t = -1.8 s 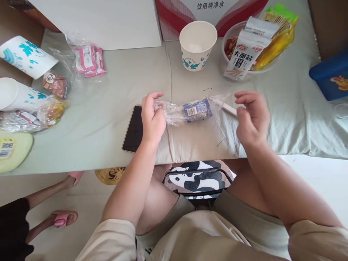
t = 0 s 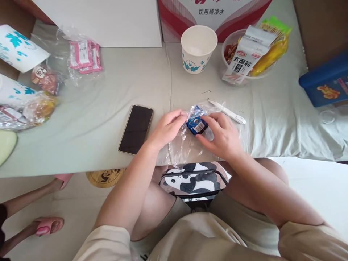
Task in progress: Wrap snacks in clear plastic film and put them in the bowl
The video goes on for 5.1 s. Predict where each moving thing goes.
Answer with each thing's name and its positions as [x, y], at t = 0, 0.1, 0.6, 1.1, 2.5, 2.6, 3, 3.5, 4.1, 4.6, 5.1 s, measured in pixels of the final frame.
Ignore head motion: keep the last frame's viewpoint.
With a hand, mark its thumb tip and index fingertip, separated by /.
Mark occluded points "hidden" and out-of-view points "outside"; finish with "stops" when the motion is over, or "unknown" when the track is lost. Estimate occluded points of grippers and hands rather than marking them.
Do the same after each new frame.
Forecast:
clear plastic film: [188, 136] [191, 136] [193, 132] [192, 120] [204, 135] [205, 134] [203, 133] [199, 134] [212, 123] [203, 114] [206, 124]
blue snack packet: [197, 124] [203, 123] [215, 115] [312, 32] [267, 58] stops
left hand: [186, 115]/[186, 123] [190, 115]/[188, 126] [180, 111]/[176, 118] [177, 109]/[174, 116] [178, 111]/[179, 114] [175, 106]/[177, 108] [172, 110]/[172, 106] [174, 110]/[171, 107] [181, 119]/[175, 118] [166, 101]/[166, 109] [173, 106]/[174, 113]
right hand: [199, 133]/[200, 118] [198, 134]/[202, 113] [216, 120]/[216, 111] [305, 30]/[321, 21] [223, 152]/[219, 152] [225, 152]/[221, 151] [215, 155]/[219, 157] [215, 154]/[215, 153] [224, 142]/[229, 131] [237, 124]/[236, 129] [250, 117]/[241, 121]

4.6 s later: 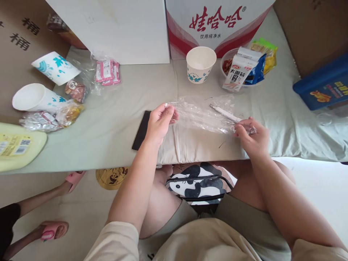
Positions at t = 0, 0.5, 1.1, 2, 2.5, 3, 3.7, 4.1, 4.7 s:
clear plastic film: [206, 116] [208, 125] [207, 129] [205, 129] [207, 132] [207, 131] [210, 125] stops
left hand: [175, 105]/[174, 112] [179, 109]/[180, 116] [183, 117]/[182, 123] [173, 101]/[176, 107] [181, 113]/[178, 107] [185, 127]/[182, 121] [182, 115]/[178, 114] [182, 116]/[179, 107] [181, 120]/[177, 106]
right hand: [236, 125]/[236, 130] [247, 118]/[240, 123] [237, 128]/[236, 121] [239, 136]/[239, 135] [239, 136]/[238, 134] [237, 135]/[237, 133] [244, 132]/[246, 128] [248, 126]/[251, 123] [253, 122]/[258, 119]

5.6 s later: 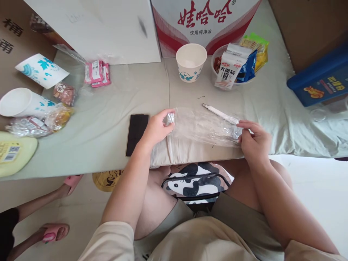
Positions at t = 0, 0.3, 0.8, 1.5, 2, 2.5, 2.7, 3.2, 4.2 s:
clear plastic film: [204, 126] [206, 125] [205, 127] [208, 131] [216, 133] [215, 132] [215, 133] [207, 135] [204, 134]
left hand: [172, 125]/[176, 113] [173, 125]/[175, 108] [174, 126]/[176, 110] [182, 129]/[185, 114] [190, 128]/[190, 112] [185, 119]/[183, 111] [184, 118]/[182, 111] [183, 118]/[181, 110] [176, 109]/[169, 110]
right hand: [244, 130]/[236, 128] [242, 130]/[239, 119] [234, 131]/[235, 120] [229, 135]/[234, 124] [248, 129]/[258, 119] [251, 126]/[259, 117] [256, 123]/[259, 118] [247, 132]/[253, 118] [241, 131]/[241, 133]

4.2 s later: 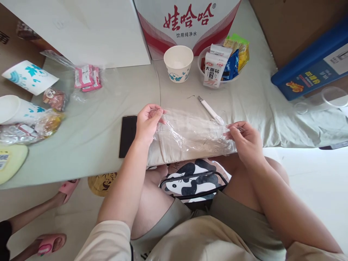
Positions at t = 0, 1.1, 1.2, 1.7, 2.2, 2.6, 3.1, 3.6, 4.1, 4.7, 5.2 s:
clear plastic film: [194, 132] [193, 149] [193, 150] [199, 127] [199, 121] [192, 116] [188, 124] [186, 123] [185, 120] [187, 124] [187, 124]
left hand: [165, 109]/[159, 110] [180, 127]/[177, 122] [180, 127]/[178, 123] [147, 96]/[167, 111] [187, 114]/[185, 117] [183, 118]/[180, 120] [178, 120]/[178, 120] [169, 118]/[170, 120] [165, 120]/[174, 120] [174, 122]/[171, 116] [177, 123]/[180, 115]
right hand: [228, 127]/[230, 129] [202, 145]/[198, 138] [189, 148]/[189, 142] [210, 114]/[216, 119] [205, 116]/[210, 118] [201, 114]/[206, 112] [196, 124]/[192, 116] [199, 121]/[204, 123] [197, 123]/[194, 120] [204, 115]/[204, 103] [193, 120]/[203, 97]

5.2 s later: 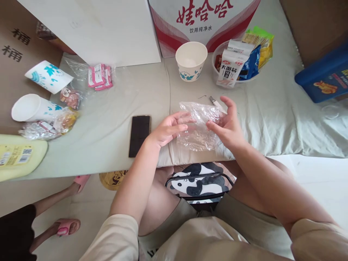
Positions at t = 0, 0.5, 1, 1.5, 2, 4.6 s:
clear plastic film: [198, 126] [199, 123] [197, 124] [206, 115] [202, 127] hidden
left hand: [189, 126]/[191, 116] [187, 122]/[189, 118] [187, 123]/[183, 115] [201, 125]/[195, 111] [197, 122]/[201, 123] [197, 114]/[197, 119]
right hand: [205, 122]/[216, 98] [202, 123]/[204, 123] [207, 123]/[211, 118] [208, 126]/[213, 126] [203, 127]/[207, 122] [268, 169]/[252, 170]

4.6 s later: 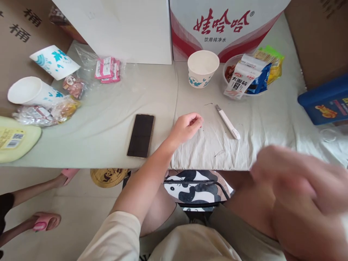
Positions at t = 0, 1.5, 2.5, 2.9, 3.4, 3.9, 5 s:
pink ribbed bowl of snacks: [66, 25] [66, 25] [66, 25] [66, 25] [64, 30] [70, 33] [3, 46]
left hand: [203, 121]/[202, 126] [264, 86]/[265, 87] [111, 126]/[106, 135] [91, 113]/[96, 126] [87, 110]/[97, 123] [80, 110]/[83, 117] [81, 113]/[80, 118]
right hand: [273, 186]/[256, 185] [250, 79]/[254, 71] [125, 97]/[121, 91] [93, 77]/[89, 71] [70, 52]/[64, 46] [70, 55]/[71, 43] [9, 72]/[25, 71]

